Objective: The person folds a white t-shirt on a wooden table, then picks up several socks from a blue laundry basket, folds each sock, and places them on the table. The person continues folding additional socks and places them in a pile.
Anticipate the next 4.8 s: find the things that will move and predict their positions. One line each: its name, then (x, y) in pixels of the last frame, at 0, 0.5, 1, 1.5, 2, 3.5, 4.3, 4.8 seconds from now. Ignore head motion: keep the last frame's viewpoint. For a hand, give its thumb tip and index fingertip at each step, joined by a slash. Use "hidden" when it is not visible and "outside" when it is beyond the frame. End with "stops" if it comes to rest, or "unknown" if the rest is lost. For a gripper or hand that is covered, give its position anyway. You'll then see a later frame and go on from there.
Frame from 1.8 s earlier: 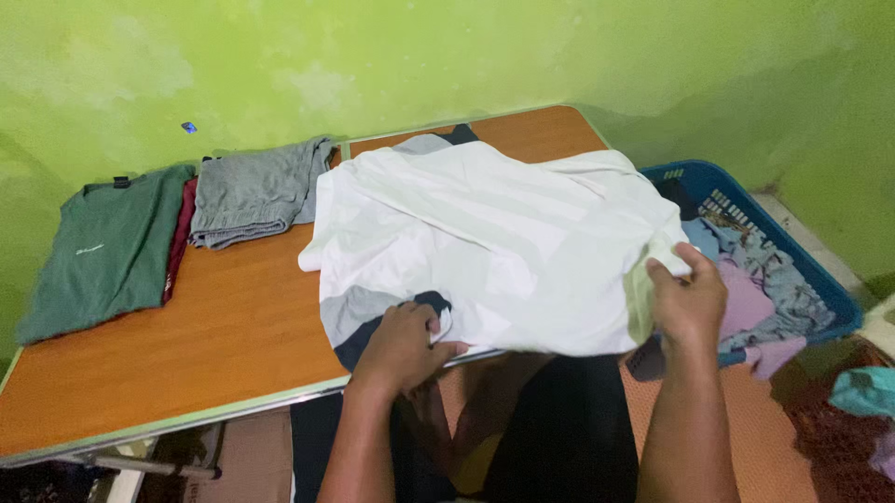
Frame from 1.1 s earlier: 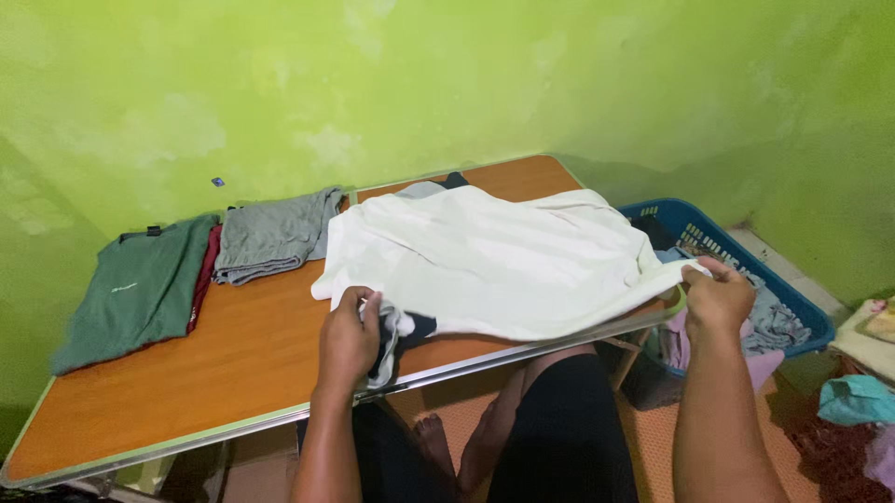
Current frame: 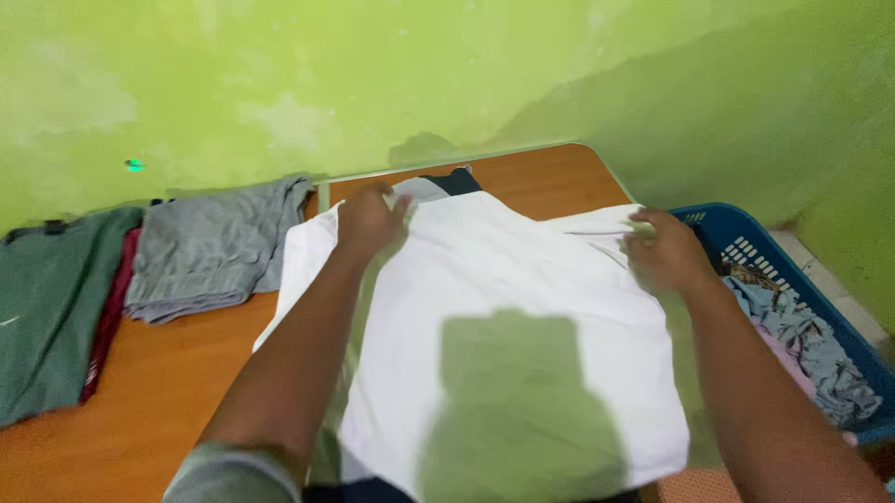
white polo t-shirt with navy and grey sleeves: (496, 342) (497, 326) (497, 313) (497, 309) (498, 295) (502, 267) stops
left hand: (410, 195)/(387, 195) (382, 164)/(368, 161) (328, 158)/(324, 165) (344, 158)/(333, 153) (397, 340)/(393, 319) (346, 231)/(348, 254) (356, 264)/(356, 240) (355, 287)/(361, 277)
right hand: (627, 239)/(635, 219) (606, 190)/(617, 190) (609, 183)/(633, 203) (647, 161)/(654, 163) (660, 294)/(667, 272) (704, 241)/(706, 253) (488, 255)/(485, 242) (413, 264)/(418, 253)

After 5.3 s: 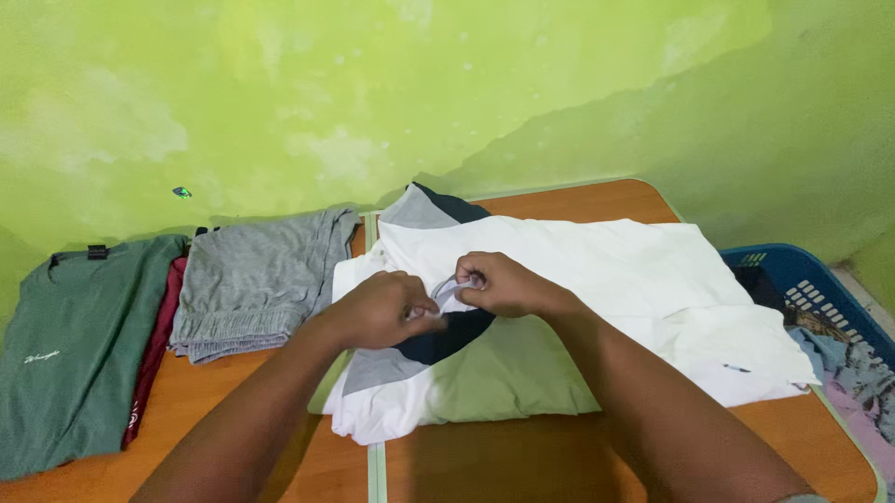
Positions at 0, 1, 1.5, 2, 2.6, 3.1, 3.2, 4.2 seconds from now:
white polo t-shirt with navy and grey sleeves: (559, 319) (554, 320) (556, 319) (547, 313) (552, 314) (555, 315) (553, 311) (555, 360)
left hand: (435, 322)/(419, 319) (390, 303)/(389, 292) (395, 282)/(387, 277) (391, 350)/(359, 332) (368, 372)/(359, 358) (336, 371)/(334, 359) (341, 368)/(342, 355) (334, 462)/(333, 429)
right hand: (460, 298)/(470, 290) (464, 288)/(478, 285) (454, 281)/(466, 273) (589, 292)/(593, 274) (761, 386)/(784, 387) (797, 373)/(802, 366) (770, 376)/(783, 371) (858, 434)/(849, 402)

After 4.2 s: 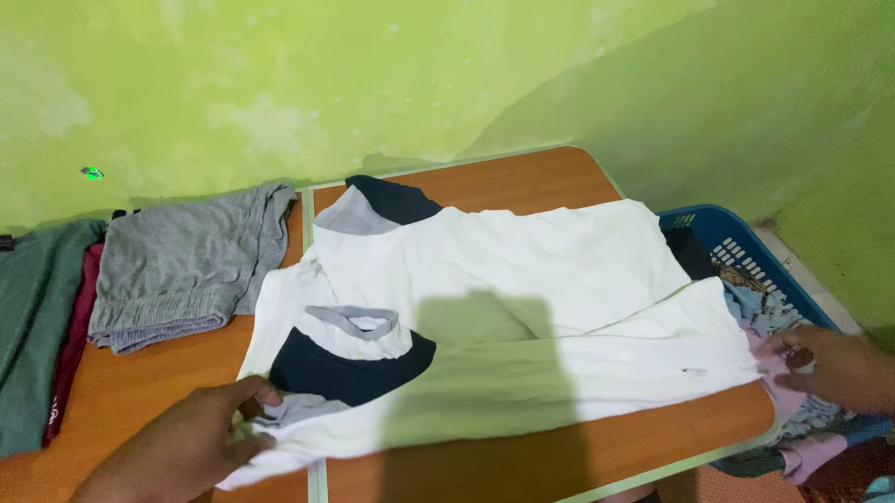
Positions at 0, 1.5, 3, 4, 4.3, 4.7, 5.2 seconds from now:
white polo t-shirt with navy and grey sleeves: (496, 328) (505, 314) (517, 334) (511, 338) stops
left hand: (266, 441)/(267, 409) (335, 181)/(337, 164) (341, 369)/(355, 341) (321, 377)/(346, 338) (319, 380)/(344, 338) (317, 378)/(342, 335) (339, 435)/(361, 375)
right hand: (770, 383)/(765, 355) (643, 204)/(670, 203) (405, 379)/(410, 372) (415, 408)/(420, 393) (421, 415)/(417, 394) (430, 444)/(429, 418) (448, 435)/(446, 418)

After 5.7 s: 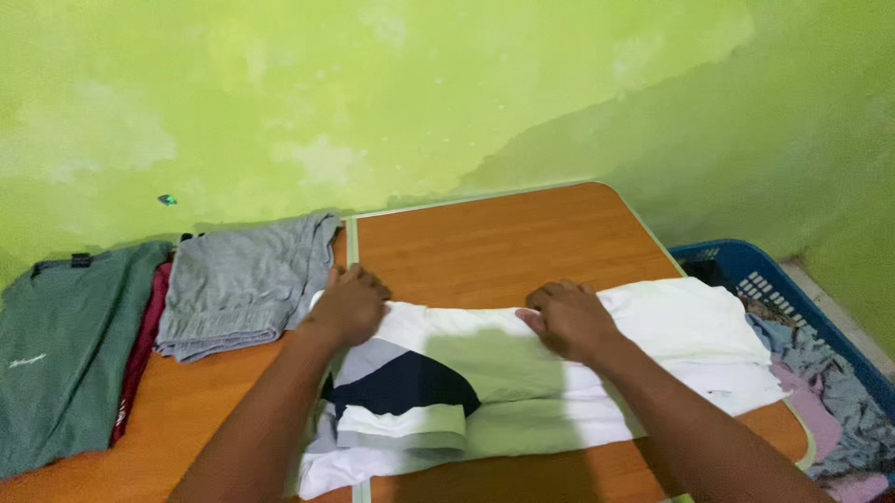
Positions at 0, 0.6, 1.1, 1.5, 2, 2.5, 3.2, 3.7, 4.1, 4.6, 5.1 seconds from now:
white polo t-shirt with navy and grey sleeves: (538, 380) (531, 371) (541, 351) (529, 350) (547, 350) (545, 351) (556, 354) (541, 350) stops
left hand: (388, 304)/(386, 300) (354, 297)/(364, 290) (366, 292)/(367, 273) (406, 447)/(405, 378) (316, 407)/(273, 434) (332, 438)/(292, 441) (348, 361)/(347, 357) (387, 317)/(369, 294) (332, 283)/(328, 291) (354, 312)/(314, 298) (343, 327)/(324, 314)
right hand: (519, 315)/(531, 308) (661, 274)/(678, 282) (673, 270)/(692, 255) (630, 359)/(619, 301) (401, 403)/(403, 325) (386, 385)/(386, 367) (381, 389)/(382, 356) (417, 348)/(414, 334) (473, 290)/(476, 280) (415, 337)/(419, 296) (401, 419)/(397, 399)

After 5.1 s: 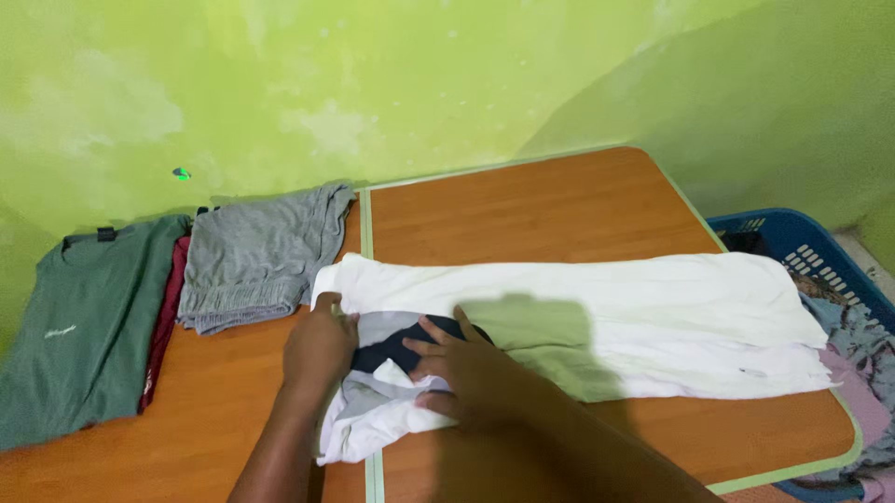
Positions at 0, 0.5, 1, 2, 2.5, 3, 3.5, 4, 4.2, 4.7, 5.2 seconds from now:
white polo t-shirt with navy and grey sleeves: (566, 333) (569, 326) (577, 332) (682, 335) (665, 326) (670, 338) stops
left hand: (356, 310)/(336, 297) (360, 348)/(315, 365) (391, 314)/(392, 309) (658, 378)/(641, 321) (656, 406)/(656, 347) (664, 368)/(631, 343) (713, 324)/(703, 310) (701, 328)/(715, 324) (708, 320)/(718, 315) (720, 316)/(747, 315) (708, 301)/(715, 289)
right hand: (418, 406)/(414, 385) (385, 349)/(396, 289) (424, 318)/(421, 260) (757, 351)/(745, 318) (772, 239)/(822, 182) (814, 296)/(796, 284) (812, 281)/(806, 269) (782, 305)/(787, 296) (793, 313)/(789, 303) (761, 314)/(755, 316) (758, 265)/(756, 266)

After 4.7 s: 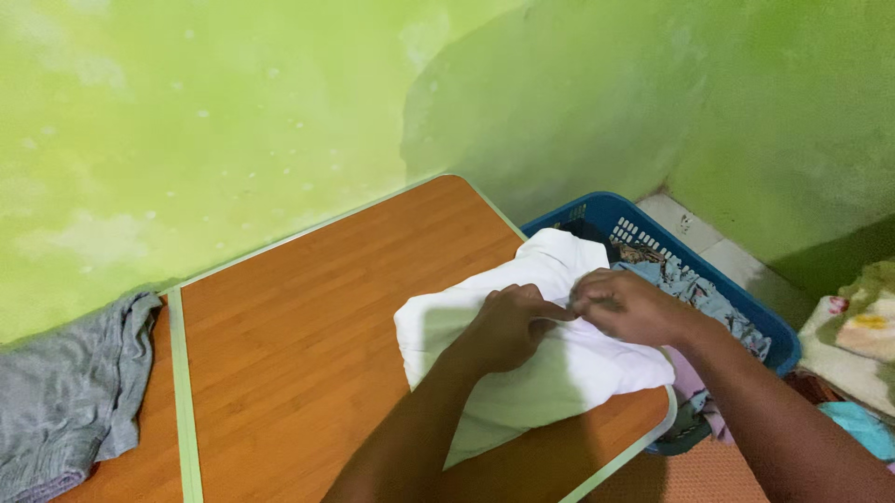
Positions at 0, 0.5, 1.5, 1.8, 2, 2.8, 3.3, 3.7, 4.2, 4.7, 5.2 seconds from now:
white polo t-shirt with navy and grey sleeves: (531, 342) (530, 341) (527, 354) (523, 350) (523, 348) (529, 363) (521, 339) (522, 361) (477, 482) outside outside
left hand: (546, 325)/(567, 318) (537, 311)/(540, 296) (449, 307)/(416, 319) (438, 296)/(420, 302) (431, 290)/(417, 296) (417, 290)/(399, 298) (443, 345)/(403, 350) (438, 330)/(432, 317) outside/(312, 493) outside outside
right hand: (579, 312)/(577, 313) (569, 264)/(571, 264) (524, 267)/(543, 272) (516, 295)/(511, 261) (519, 329)/(511, 280) (448, 477)/(438, 458) (530, 307)/(555, 264) (636, 416)/(595, 421) (303, 343)/(276, 361) outside outside

